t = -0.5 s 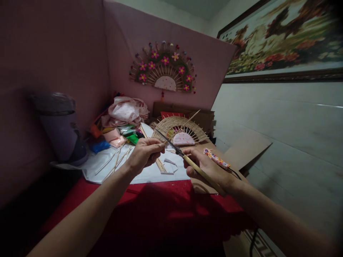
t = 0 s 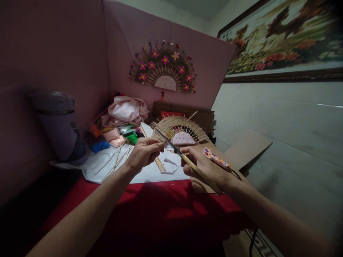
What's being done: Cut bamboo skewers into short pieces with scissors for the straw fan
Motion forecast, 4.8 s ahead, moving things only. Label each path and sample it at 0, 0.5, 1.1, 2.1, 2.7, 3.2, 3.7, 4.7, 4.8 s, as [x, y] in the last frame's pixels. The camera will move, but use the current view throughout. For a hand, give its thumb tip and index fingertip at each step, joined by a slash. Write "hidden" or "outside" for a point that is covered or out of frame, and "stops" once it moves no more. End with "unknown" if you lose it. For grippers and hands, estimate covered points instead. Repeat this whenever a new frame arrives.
gold-handled scissors: [183, 156] [182, 157] [181, 159] [184, 160] [179, 162] [183, 165] stops
long bamboo skewer: [162, 144] [163, 144] [162, 145] [159, 143] [161, 142] [170, 146] [169, 148] [173, 149] [172, 149]
left hand: [167, 143]/[164, 151] [166, 143]/[162, 152] [160, 148]/[158, 154] [157, 142]/[155, 149] [163, 143]/[160, 152] [167, 152]/[161, 159] [167, 152]/[160, 160] [174, 151]/[168, 162] [173, 150]/[167, 160]
right hand: [179, 168]/[178, 155] [174, 170]/[178, 159] [174, 172]/[177, 158] [178, 170]/[180, 161] [184, 166]/[183, 165] [179, 150]/[172, 142] [174, 149]/[172, 150] [177, 150]/[178, 154] [174, 149]/[175, 154]

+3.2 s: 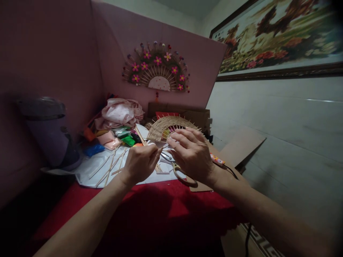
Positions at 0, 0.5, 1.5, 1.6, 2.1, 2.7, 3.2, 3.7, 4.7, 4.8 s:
gold-handled scissors: [175, 166] [175, 166] [175, 166] [175, 166] [175, 166] [175, 166] [176, 163] [177, 161] [180, 161] [180, 161]
long bamboo skewer: [163, 146] [163, 149] [166, 150] [165, 150] [157, 145] [152, 147] [150, 150] [151, 149] [154, 150] [154, 150]
left hand: [161, 152]/[155, 160] [161, 153]/[155, 161] [168, 152]/[162, 163] [166, 150]/[161, 161] [160, 143]/[158, 151] [158, 143]/[157, 151] [158, 143]/[157, 151] [157, 144]/[157, 151] [160, 147]/[160, 155] [160, 147]/[160, 156]
right hand: [172, 150]/[166, 143] [168, 149]/[166, 150] [171, 151]/[172, 154] [167, 149]/[169, 154] [174, 147]/[170, 149] [162, 139]/[161, 141] [186, 170]/[183, 167] [183, 168]/[176, 158] [173, 178]/[174, 157] [173, 178]/[174, 156]

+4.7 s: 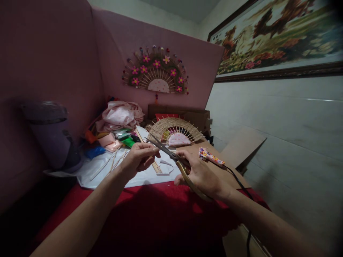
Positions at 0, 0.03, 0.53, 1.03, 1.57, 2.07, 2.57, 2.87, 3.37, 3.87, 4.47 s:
long bamboo skewer: hidden hidden hidden hidden hidden hidden [145, 146] [160, 135] [164, 132] [184, 133] [168, 135]
left hand: [159, 149]/[159, 157] [159, 149]/[159, 157] [159, 150]/[159, 159] [155, 141]/[155, 150] [125, 141]/[122, 144] [121, 143]/[117, 147] unknown
right hand: [173, 179]/[173, 158] [173, 179]/[173, 157] [170, 179]/[172, 161] [181, 168]/[179, 166] [176, 162]/[176, 161] [158, 156]/[158, 158] [155, 158]/[155, 161] [158, 147]/[160, 150] [165, 146]/[161, 139] [188, 132]/[185, 132] [158, 146]/[159, 153]

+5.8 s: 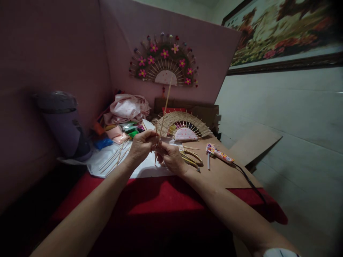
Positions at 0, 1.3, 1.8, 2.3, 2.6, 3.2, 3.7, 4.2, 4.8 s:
gold-handled scissors: [182, 153] [182, 153] [182, 153] [180, 154] [180, 156] [194, 145] [187, 137] [187, 137] [183, 133]
long bamboo skewer: [163, 121] [154, 121] [154, 121] [156, 121] [153, 121] [150, 122] [156, 123] [153, 120] [157, 126]
left hand: [159, 139]/[159, 140] [158, 130]/[161, 133] [160, 129]/[157, 135] [161, 131]/[159, 138] [159, 130]/[158, 135] [157, 128]/[155, 132] [161, 129]/[159, 134] [159, 129]/[158, 133] [160, 129]/[159, 136]
right hand: [155, 149]/[154, 153] [155, 157]/[155, 161] [154, 157]/[155, 161] [185, 155]/[186, 158] [190, 163]/[186, 157] [188, 153]/[185, 146] [177, 151]/[180, 139] [178, 147]/[180, 140] [176, 147]/[177, 137]

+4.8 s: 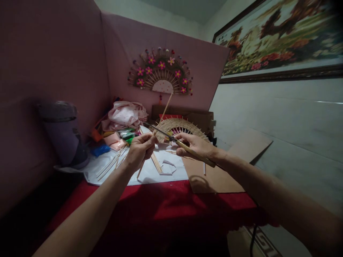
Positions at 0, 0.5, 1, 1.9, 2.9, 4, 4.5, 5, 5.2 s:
gold-handled scissors: [179, 143] [176, 150] [174, 150] [173, 150] [174, 152] [173, 156] [179, 155] [177, 162] [175, 164]
long bamboo skewer: [155, 133] [157, 141] [155, 142] [157, 142] [155, 146] [156, 147] [148, 147] [157, 144] [161, 145]
left hand: [158, 137]/[157, 143] [159, 139]/[157, 148] [159, 141]/[157, 149] [161, 140]/[158, 149] [157, 143]/[156, 151] [155, 147]/[150, 156] [149, 139]/[148, 145] [161, 143]/[159, 153] [162, 146]/[161, 156]
right hand: [173, 153]/[174, 144] [170, 159]/[172, 152] [168, 159]/[172, 152] [167, 159]/[170, 152] [168, 162]/[170, 156] [167, 173]/[166, 154] [174, 165]/[174, 150] [182, 166]/[177, 162] [179, 164]/[179, 164]

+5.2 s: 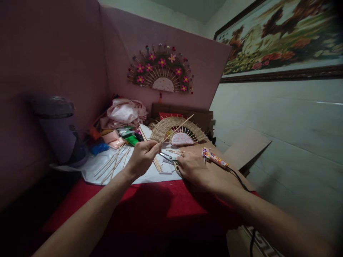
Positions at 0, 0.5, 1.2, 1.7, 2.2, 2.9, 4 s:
long bamboo skewer: [161, 143] [165, 146] [166, 148] [166, 152] [157, 145] hidden hidden
left hand: [162, 145]/[161, 154] [165, 150]/[160, 158] [166, 150]/[159, 160] [167, 154]/[160, 165] [159, 144]/[157, 154] [126, 144]/[126, 145] [147, 134]/[148, 131]
right hand: [179, 163]/[179, 162] [170, 147]/[167, 144] [168, 150]/[171, 154] [170, 153]/[172, 156] [177, 147]/[173, 148] [157, 157]/[157, 159] [164, 146]/[162, 142]

